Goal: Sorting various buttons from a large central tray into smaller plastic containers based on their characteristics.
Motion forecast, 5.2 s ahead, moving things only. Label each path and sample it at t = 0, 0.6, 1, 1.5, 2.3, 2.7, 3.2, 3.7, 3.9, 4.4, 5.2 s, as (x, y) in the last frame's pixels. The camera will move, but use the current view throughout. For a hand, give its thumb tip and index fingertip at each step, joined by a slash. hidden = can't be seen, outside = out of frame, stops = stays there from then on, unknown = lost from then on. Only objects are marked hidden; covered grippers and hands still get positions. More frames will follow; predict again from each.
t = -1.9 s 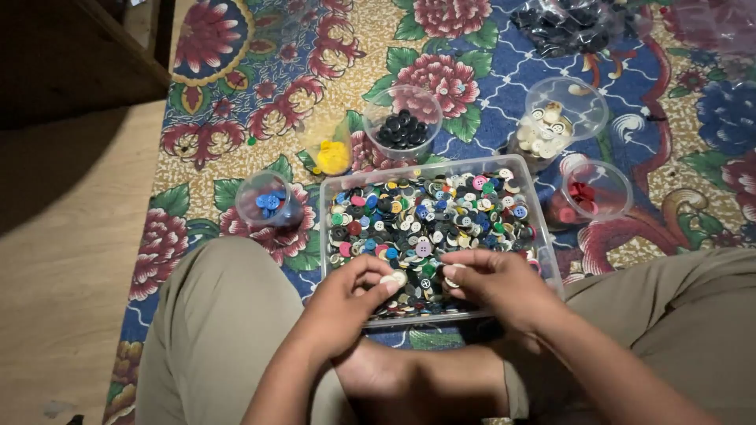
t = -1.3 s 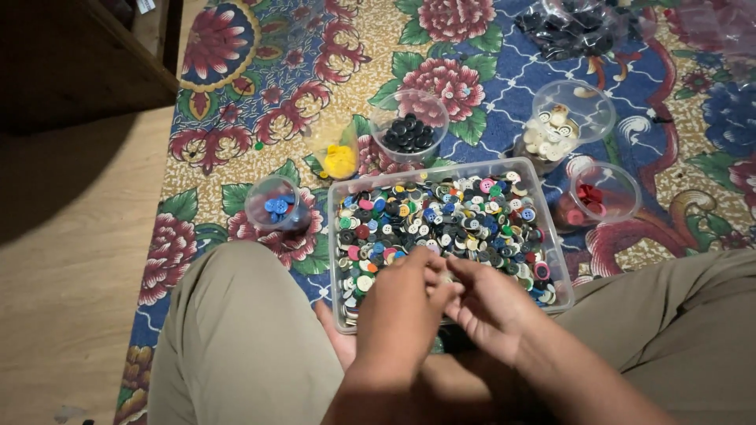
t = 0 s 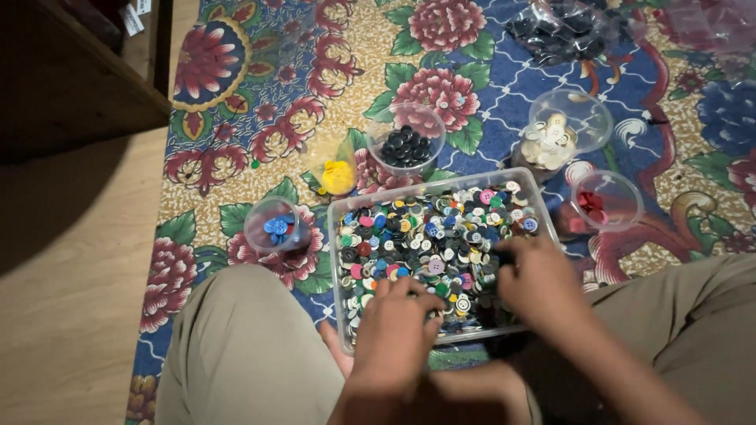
handful of white buttons: hidden hidden hidden hidden hidden hidden hidden hidden (478, 287) (483, 290) (476, 270)
left hand: (435, 323)/(441, 311) (413, 319)/(411, 295) (406, 324)/(423, 293) (420, 307)/(433, 304) (394, 296)/(396, 263) (399, 294)/(399, 283) (420, 303)/(419, 293) (421, 293)/(430, 277) (428, 300)/(432, 295) (452, 309)/(454, 308) (395, 287)/(403, 280)
right hand: (511, 274)/(503, 250) (496, 305)/(455, 289) (521, 300)/(484, 286) (491, 310)/(452, 302) (478, 274)/(472, 264) (475, 318)/(464, 314) (455, 311)/(457, 307) (495, 289)/(496, 287) (487, 296)/(484, 290) (493, 298)/(488, 298) (477, 275)/(462, 265)

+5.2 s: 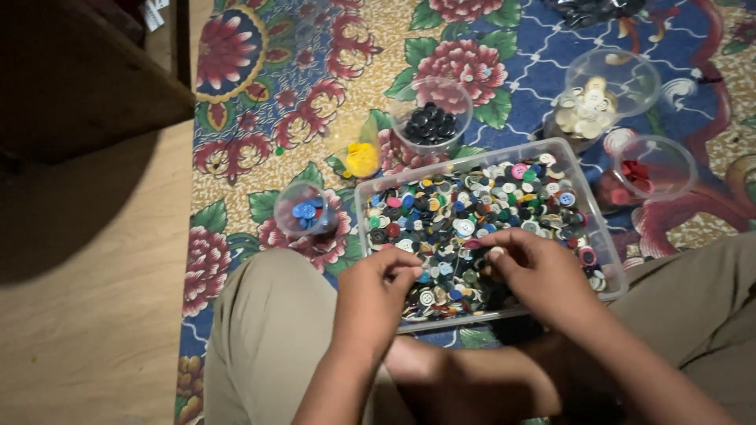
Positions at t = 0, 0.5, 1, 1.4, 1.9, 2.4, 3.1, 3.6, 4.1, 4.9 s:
handful of white buttons: (496, 253) (442, 279) (466, 272) (496, 262) (455, 277) (494, 271) (480, 271) (508, 265) (500, 271) hidden
left hand: (412, 274)/(420, 267) (428, 283)/(434, 274) (449, 275)/(458, 263) (404, 267)/(406, 250) (405, 253)/(405, 249) (434, 271)/(433, 273) (461, 276)/(474, 254) (422, 278)/(427, 272) (501, 286)/(494, 260) (531, 271)/(509, 247)
right hand: (497, 258)/(482, 248) (464, 263)/(440, 262) (476, 258)/(454, 257) (471, 272)/(475, 261) (456, 285)/(457, 277) (497, 267)/(484, 258) (487, 247)/(466, 253) (516, 251)/(489, 251) (506, 253)/(492, 255) (722, 66)/(634, 85)

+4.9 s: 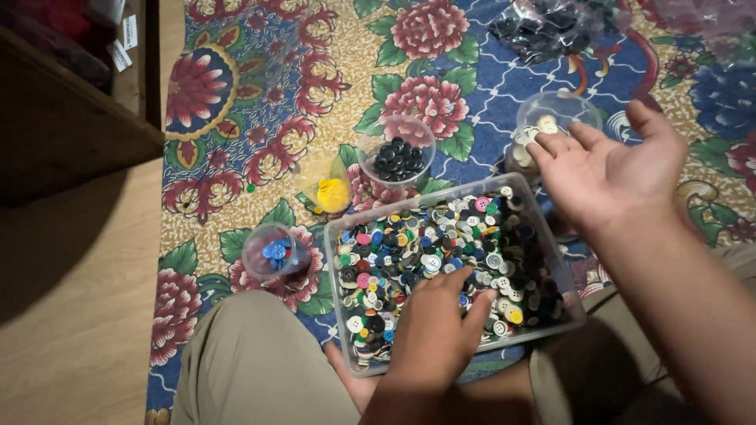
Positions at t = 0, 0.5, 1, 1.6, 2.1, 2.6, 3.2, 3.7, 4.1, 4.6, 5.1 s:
left hand: (487, 297)/(468, 273) (427, 327)/(413, 281) (413, 341)/(405, 294) (411, 339)/(407, 301) (397, 343)/(409, 305) (415, 323)/(415, 296) (359, 319)/(366, 306) (372, 328)/(371, 313) (364, 335)/(367, 326) (398, 327)/(388, 328) (360, 262)/(349, 240)
right hand: (633, 106)/(568, 119) (435, 307)/(436, 259) (493, 292)/(476, 260) (442, 321)/(429, 286) (460, 310)/(444, 287) (444, 340)/(436, 303) (446, 325)/(435, 306) (433, 342)/(427, 332) (438, 344)/(437, 334) (485, 316)/(469, 303) (476, 319)/(467, 305)

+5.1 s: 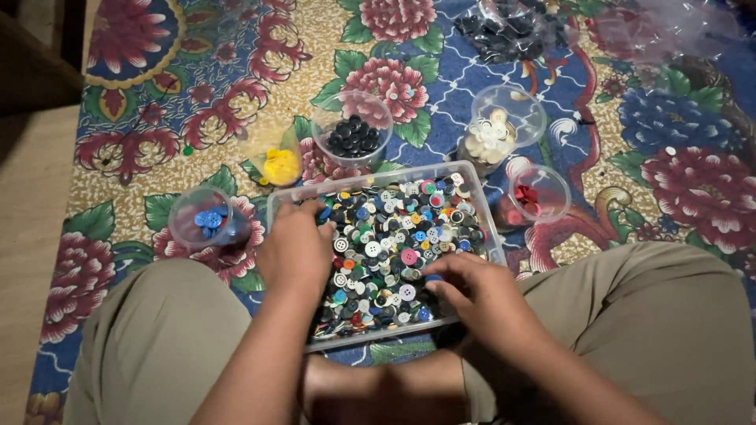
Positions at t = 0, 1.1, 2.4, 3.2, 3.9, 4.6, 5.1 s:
blue button: (324, 215) (376, 288) hidden hidden hidden hidden hidden
left hand: (328, 229)/(318, 207) (378, 296)/(380, 285) (374, 307)/(365, 273) (369, 282)/(373, 271) (364, 311)/(362, 275) (364, 311)/(362, 278) (380, 304)/(369, 270)
right hand: (436, 289)/(429, 276) (396, 288)/(390, 281) (407, 283)/(414, 258) (413, 271)/(400, 259) (383, 283)/(374, 260) (440, 257)/(444, 256) (448, 250)/(447, 242)

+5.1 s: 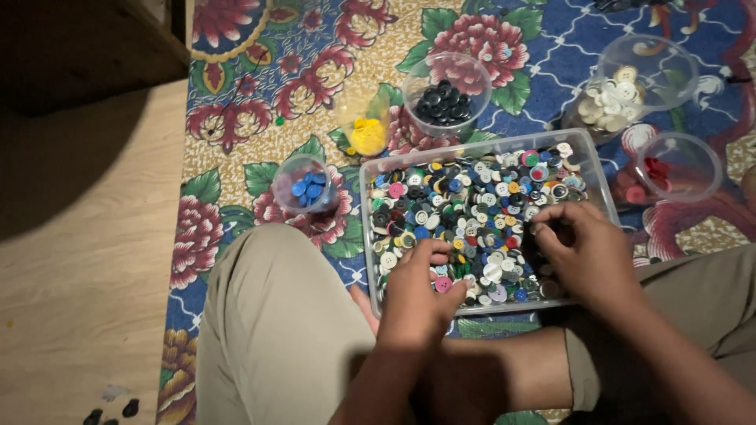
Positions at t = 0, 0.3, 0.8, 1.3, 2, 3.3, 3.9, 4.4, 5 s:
white button: hidden hidden hidden hidden (505, 274) (479, 259) (468, 253) hidden hidden
left hand: (459, 288)/(448, 252) (454, 286)/(450, 252) (456, 286)/(451, 255) (435, 272)/(441, 249) (502, 297)/(503, 264) (474, 258)/(482, 255) (465, 254)/(479, 266) (481, 292)/(483, 269) (483, 293)/(482, 272)
right hand: (542, 233)/(541, 224) (545, 227)/(542, 218) (684, 169)/(679, 170) (541, 245)/(537, 228) (532, 242)/(534, 230) (678, 186)/(630, 185) (503, 260)/(503, 254) (611, 170)/(572, 185) (693, 129)/(636, 117)

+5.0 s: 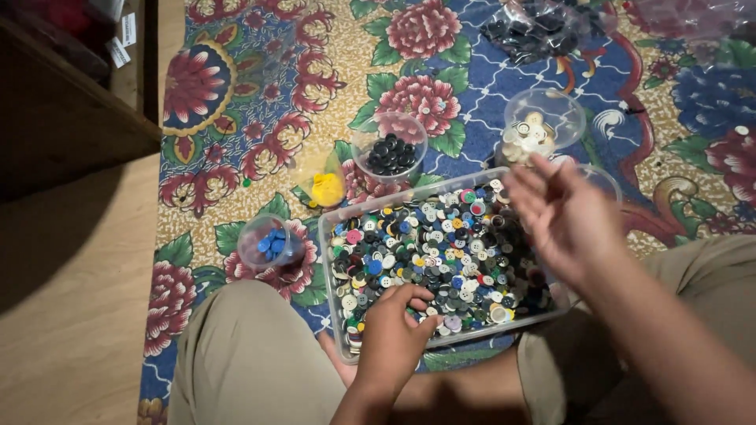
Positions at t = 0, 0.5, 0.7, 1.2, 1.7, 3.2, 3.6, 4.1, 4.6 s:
left hand: (434, 322)/(431, 302) (428, 316)/(427, 307) (426, 311)/(423, 304) (416, 310)/(402, 285) (374, 277)/(369, 270) (359, 307)/(362, 303) (359, 317)/(367, 323) (358, 329)/(372, 326) (363, 331)/(376, 331)
right hand: (569, 165)/(531, 158) (463, 319)/(458, 290) (468, 298)/(461, 290) (479, 263)/(465, 272) (468, 297)/(465, 284) (432, 306)/(430, 304) (402, 327)/(394, 316) (416, 319)/(403, 313) (402, 329)/(403, 321)

